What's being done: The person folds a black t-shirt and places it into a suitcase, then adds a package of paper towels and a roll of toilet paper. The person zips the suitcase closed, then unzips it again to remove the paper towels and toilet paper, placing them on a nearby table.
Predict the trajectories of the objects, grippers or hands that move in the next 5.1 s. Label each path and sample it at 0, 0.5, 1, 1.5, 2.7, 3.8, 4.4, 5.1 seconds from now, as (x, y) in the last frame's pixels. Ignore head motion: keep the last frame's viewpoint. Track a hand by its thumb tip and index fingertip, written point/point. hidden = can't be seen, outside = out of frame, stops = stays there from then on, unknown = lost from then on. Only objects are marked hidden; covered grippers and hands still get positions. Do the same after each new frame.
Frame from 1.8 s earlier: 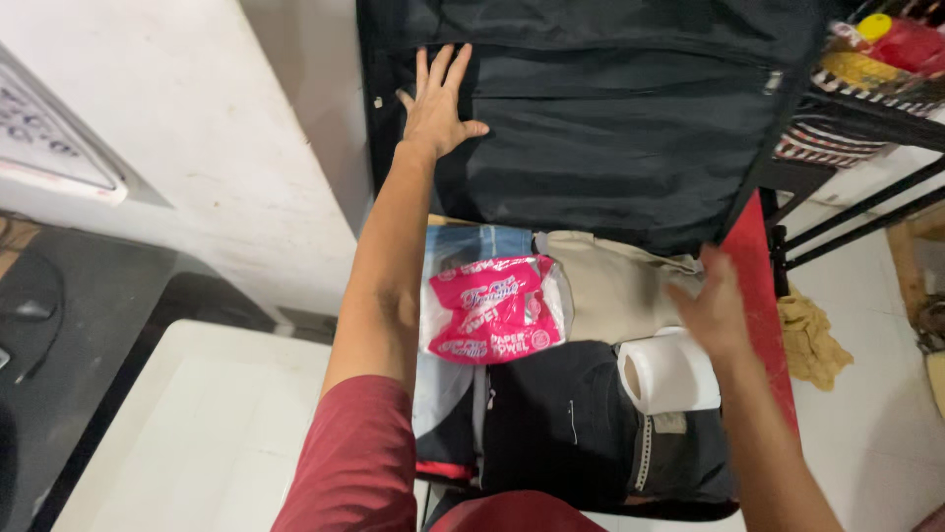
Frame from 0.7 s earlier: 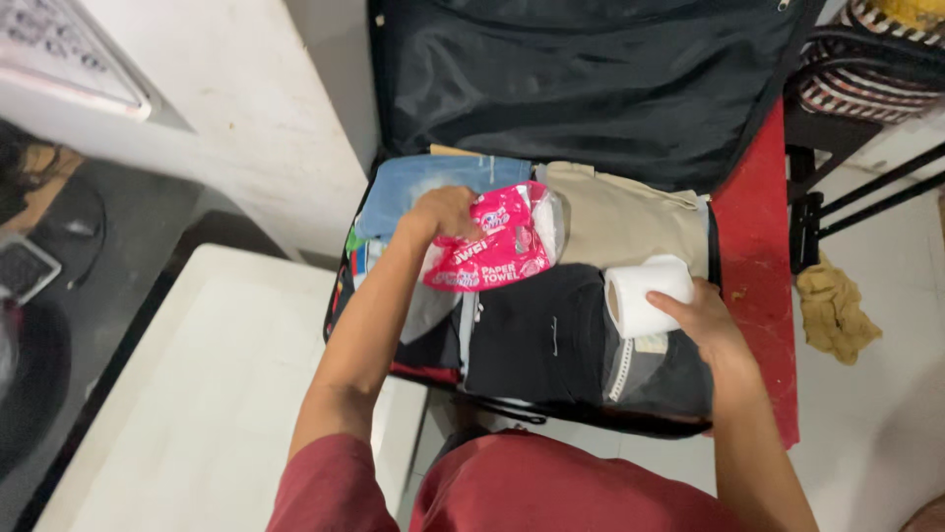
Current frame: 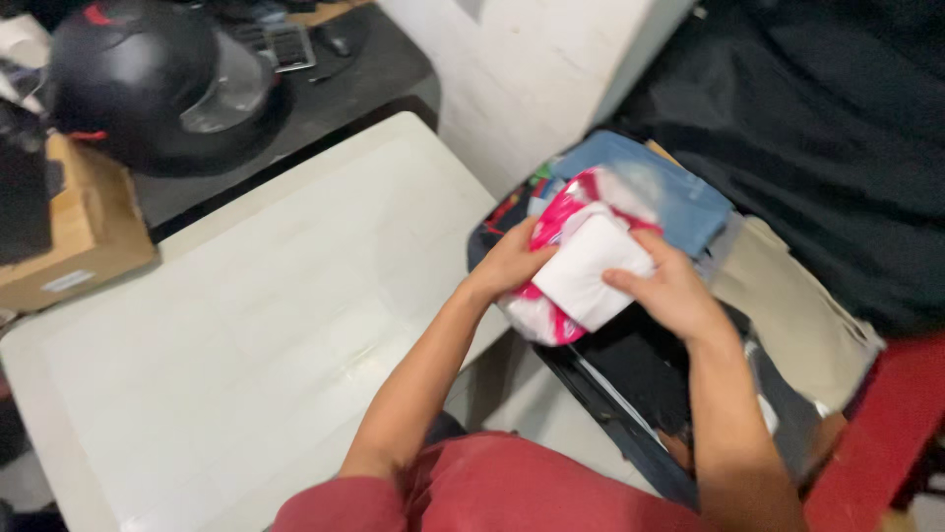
pink paper towel package: (579, 244) (357, 220) (373, 150) outside (375, 28) stops
white toilet paper roll: (594, 272) (361, 210) (376, 134) outside (388, 24) stops
black printed t-shirt: (638, 369) (638, 369) (638, 369) (638, 369) (638, 369) (636, 311) (538, 250) (456, 336)
left hand: (561, 249)/(559, 227) (367, 229)/(351, 221) (376, 141)/(357, 143) (401, 35)/(379, 20) (565, 295)/(578, 253) (613, 314)/(584, 287) (496, 280)/(489, 243) (428, 391)/(412, 369)
right hand: (603, 279)/(610, 241) (377, 225)/(408, 177) (390, 141)/(405, 122) outside (608, 230)/(617, 212) (653, 303)/(678, 281) (668, 282)/(666, 269) (479, 342)/(461, 321)

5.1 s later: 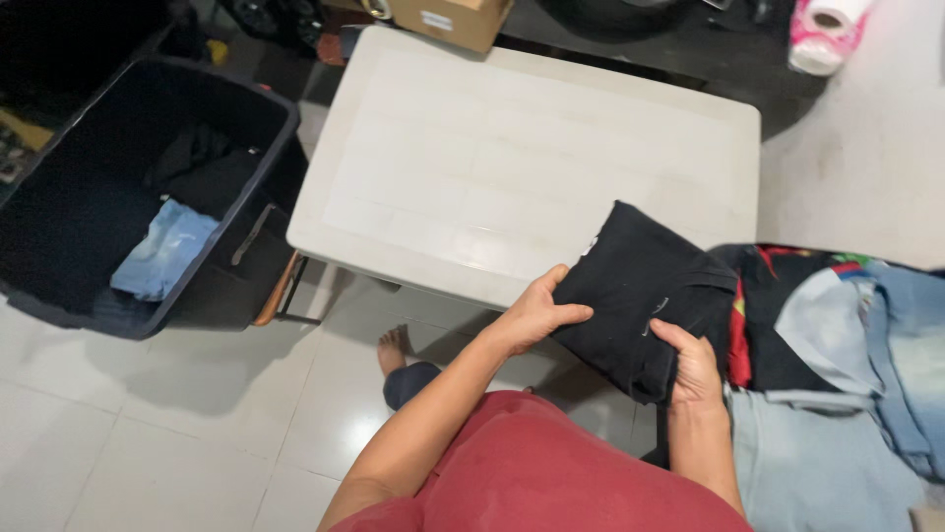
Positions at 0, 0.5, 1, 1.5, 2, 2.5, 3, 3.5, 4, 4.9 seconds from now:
black printed t-shirt: (644, 300) (382, 231) (292, 138) (283, 142) (224, 84) (466, 44) (618, 119) (539, 50) (504, 15) (544, 50)
black plastic storage bin: (151, 199) (151, 199) (162, 246) (154, 256) (29, 204) (178, 20) (396, 26) (442, 4) stops
left hand: (587, 312)/(588, 287) (272, 268)/(256, 261) (170, 382)/(146, 391) (138, 404)/(123, 410) outside (84, 102)/(85, 94) (282, 26)/(281, 27) (362, 27)/outside (529, 2)/(559, 48) (508, 44)/(527, 31)
right hand: (655, 323)/(652, 295) (422, 231)/(416, 226) (318, 141)/(320, 132) (311, 145)/(310, 139) (273, 90)/(281, 83) (500, 58)/(512, 43) (639, 144)/(671, 127) (577, 93)/(587, 75) (565, 4)/(550, 22) (609, 61)/(660, 18)

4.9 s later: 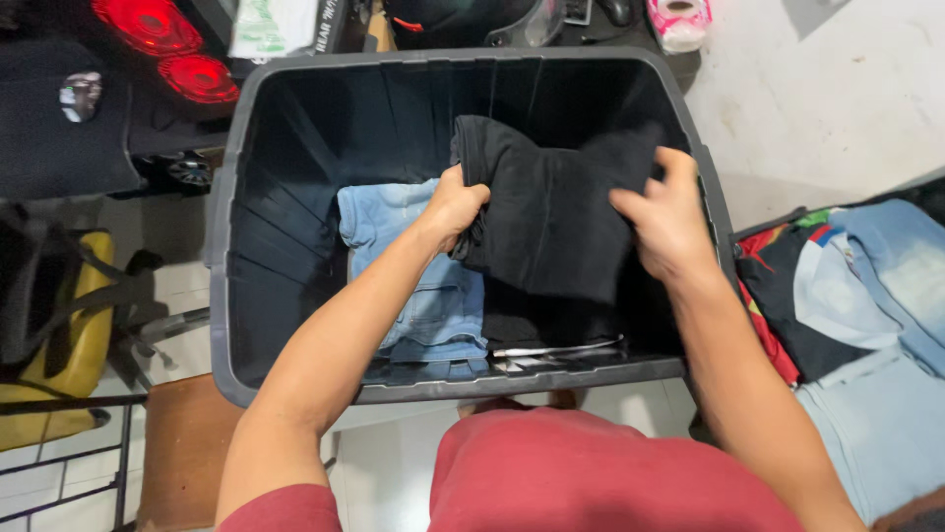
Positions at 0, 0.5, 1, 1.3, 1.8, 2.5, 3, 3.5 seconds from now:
black printed t-shirt: (554, 214) (589, 182) (585, 293) (589, 230) (552, 244) (544, 253) stops
left hand: (489, 195)/(500, 175) (511, 137)/(522, 117) (530, 243)/(565, 297) (551, 191)/(557, 188) (536, 229)/(515, 205) (527, 182)/(500, 151) (523, 254)/(490, 228) (525, 264)/(492, 243)
right hand: (612, 203)/(646, 155) (682, 216)/(670, 194) (597, 294)/(558, 253) (587, 312)/(552, 273) (578, 336)/(554, 311) (581, 326)/(577, 306) (584, 321)/(582, 300) (594, 317)/(591, 295)

